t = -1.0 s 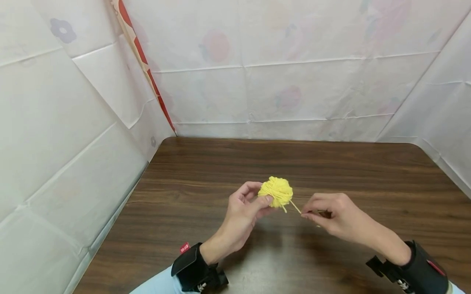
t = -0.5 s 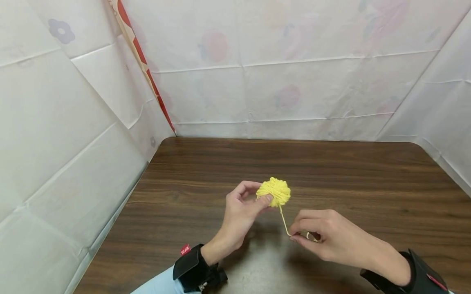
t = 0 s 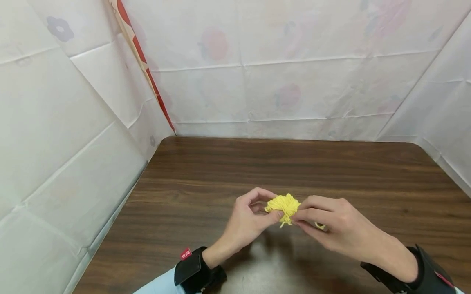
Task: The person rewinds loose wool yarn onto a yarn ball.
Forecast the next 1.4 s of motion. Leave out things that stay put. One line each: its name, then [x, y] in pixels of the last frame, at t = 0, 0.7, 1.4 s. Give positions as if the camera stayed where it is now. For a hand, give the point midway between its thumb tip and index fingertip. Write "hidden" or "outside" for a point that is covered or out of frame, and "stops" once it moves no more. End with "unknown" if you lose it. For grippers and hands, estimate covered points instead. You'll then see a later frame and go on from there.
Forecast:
yellow yarn ball: [283, 207] [293, 223] [291, 218]
left hand: [275, 207] [282, 221] [279, 215]
right hand: [290, 227] [304, 199] [299, 185]

